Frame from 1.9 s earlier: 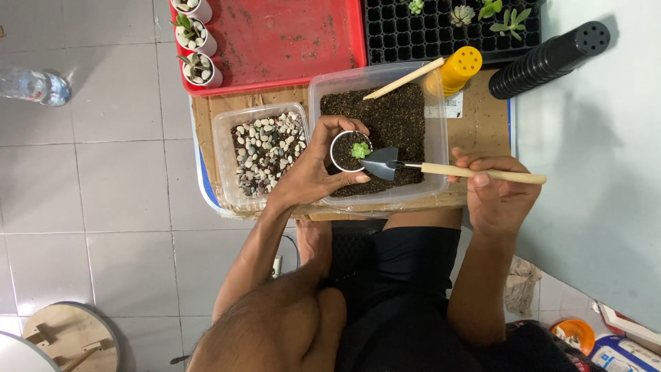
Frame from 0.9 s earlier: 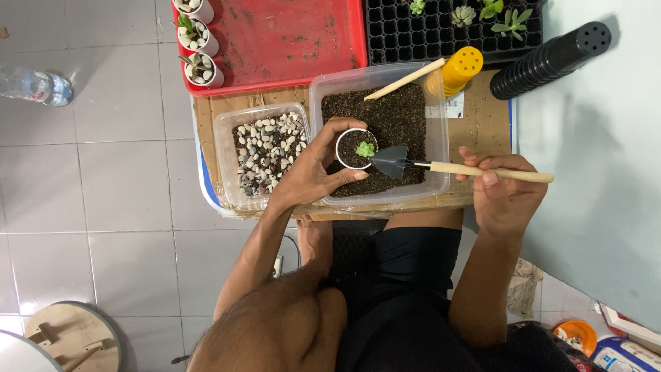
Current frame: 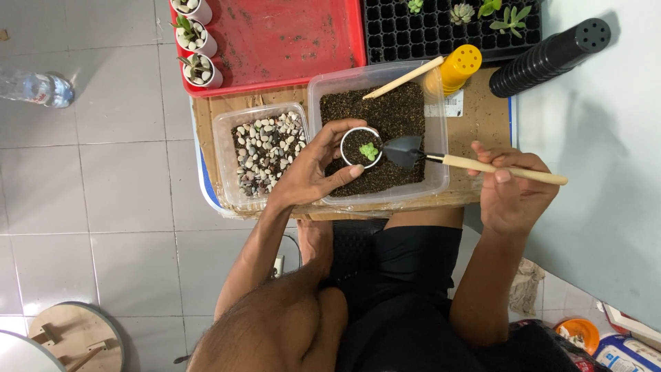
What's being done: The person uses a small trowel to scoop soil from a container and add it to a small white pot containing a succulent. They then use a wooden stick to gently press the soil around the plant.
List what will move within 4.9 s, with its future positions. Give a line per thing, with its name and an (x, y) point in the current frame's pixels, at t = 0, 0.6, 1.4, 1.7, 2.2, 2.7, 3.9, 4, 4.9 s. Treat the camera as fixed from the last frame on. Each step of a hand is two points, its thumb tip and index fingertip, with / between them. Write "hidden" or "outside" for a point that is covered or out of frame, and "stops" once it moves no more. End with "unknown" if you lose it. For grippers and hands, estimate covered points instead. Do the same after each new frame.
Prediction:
small white pot with green succulent: (360, 148) (360, 150) (364, 154) (364, 155) (365, 156) (367, 158) (375, 163) (374, 163) (363, 158)
small trowel with wooden handle: (472, 164) (472, 165) (466, 162) (469, 165) (465, 167) (467, 165) (479, 150) (476, 159) (473, 151)
left hand: (360, 170)/(363, 126) (356, 170)/(365, 128) (356, 174)/(370, 130) (358, 174)/(372, 131) (358, 176)/(374, 132) (359, 178)/(375, 134) (365, 181)/(379, 140) (362, 179)/(377, 141) (347, 167)/(366, 128)
right hand: (498, 171)/(495, 164) (499, 170)/(496, 164) (490, 168)/(489, 161) (493, 172)/(493, 163) (490, 171)/(488, 164) (492, 171)/(491, 164) (506, 156)/(508, 154) (502, 163)/(502, 158) (492, 167)/(495, 162)

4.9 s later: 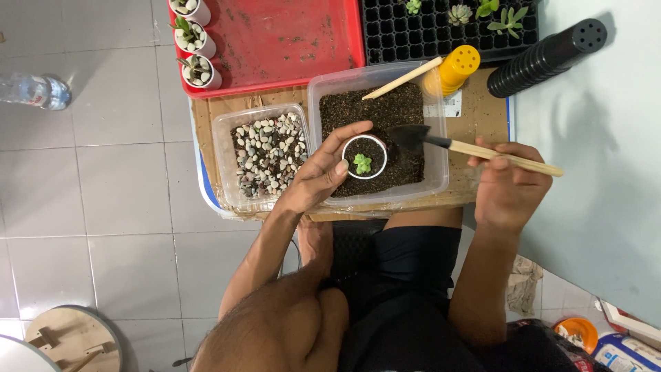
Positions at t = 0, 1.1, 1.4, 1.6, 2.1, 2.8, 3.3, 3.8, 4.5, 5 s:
small white pot with green succulent: (364, 157) (359, 143) (356, 148) (360, 162) (378, 164) (385, 158) (389, 154) (391, 156) (368, 142) (369, 149)
small trowel with wooden handle: (473, 150) (435, 184) stops
left hand: (348, 166)/(367, 127) (366, 166)/(352, 119) (374, 170)/(339, 127) (379, 177)/(333, 128) (303, 189)/(314, 168) (340, 155)/(344, 111) (333, 138)/(320, 100) (356, 168)/(373, 121) (377, 165)/(359, 124) (384, 175)/(360, 132)
right hand: (492, 166)/(495, 161) (465, 217)/(476, 194) (443, 225)/(453, 209) (343, 202)/(381, 135) (355, 173)/(381, 139) (361, 161)/(391, 134) (361, 158)/(392, 130) (366, 157)/(396, 133) (388, 221)/(400, 209) (442, 182)/(446, 175)

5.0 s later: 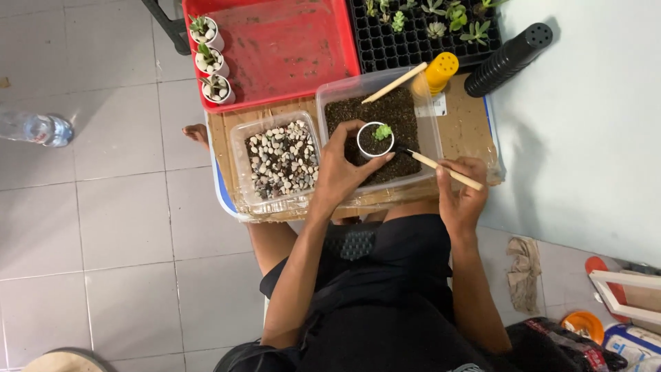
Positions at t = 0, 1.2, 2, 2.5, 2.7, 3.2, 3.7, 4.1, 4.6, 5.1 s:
small white pot with green succulent: (375, 139) (374, 140) (363, 143) (359, 151) (357, 150) (371, 141) (366, 141) (374, 145) stops
small trowel with wooden handle: (435, 165) (465, 168) (441, 159) (462, 153) (470, 156) (477, 142) (461, 162) (453, 161) (441, 143) (439, 146)
left hand: (390, 161)/(365, 126) (383, 159)/(367, 123) (376, 159)/(367, 122) (381, 160)/(365, 129) (382, 158)/(356, 132) (390, 152)/(371, 120) (385, 159)/(358, 116) (391, 165)/(371, 125) (384, 168)/(370, 126) (382, 168)/(368, 128)
right hand: (440, 166)/(443, 160) (471, 171)/(475, 170) (444, 163)/(429, 156) (461, 149)/(461, 144) (466, 154)/(468, 151) (474, 140)/(478, 135) (461, 158)/(461, 154) (450, 156)/(451, 153) (441, 138)/(437, 138) (434, 141)/(436, 142)

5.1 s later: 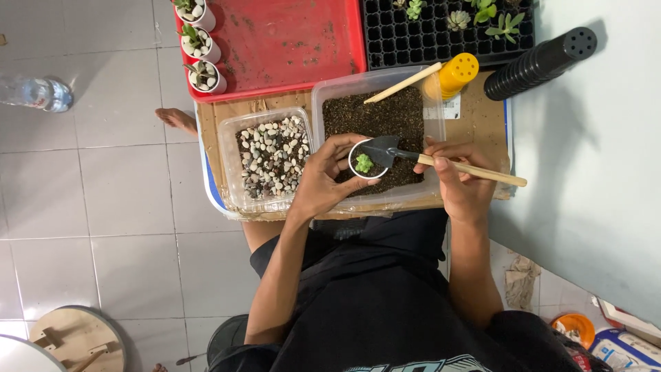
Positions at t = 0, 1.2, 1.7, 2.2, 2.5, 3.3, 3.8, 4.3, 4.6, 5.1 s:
small white pot with green succulent: (369, 160) (361, 163) (357, 162) (357, 161) (358, 163) (357, 161) (352, 159) (352, 159) (347, 155) (350, 151)
small trowel with wooden handle: (441, 162) (451, 174) (449, 178) (448, 178) (447, 173) (451, 177) (450, 182) (445, 183) (441, 183) (437, 177)
left hand: (376, 182)/(364, 138) (379, 183)/(357, 142) (380, 181)/(353, 143) (379, 179)/(348, 143) (381, 181)/(353, 144) (381, 177)/(350, 145) (369, 171)/(336, 143) (370, 173)/(338, 142) (373, 169)/(352, 127) (363, 168)/(353, 128)
right hand: (436, 158)/(438, 158) (450, 168)/(450, 170) (445, 174)/(448, 172) (447, 174)/(448, 170) (447, 170)/(447, 167) (452, 174)/(450, 169) (446, 176)/(445, 174) (439, 178)/(440, 175) (441, 178)/(437, 174) (435, 171)/(432, 171)

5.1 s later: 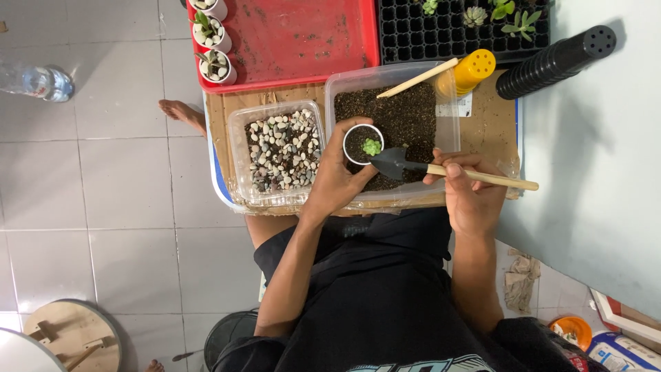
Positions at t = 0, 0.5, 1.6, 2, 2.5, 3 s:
small trowel with wooden handle: (451, 173) (447, 172) (437, 174) (457, 180) (459, 168) (452, 162)
left hand: (376, 162)/(368, 121) (385, 161)/(368, 127) (381, 165)/(367, 122) (380, 155)/(349, 129) (392, 159)/(356, 133) (392, 164)/(369, 129)
right hand: (449, 167)/(445, 167) (442, 168)/(440, 167) (434, 169)/(434, 168) (458, 176)/(453, 170) (447, 161)/(448, 158) (517, 125)/(510, 125)

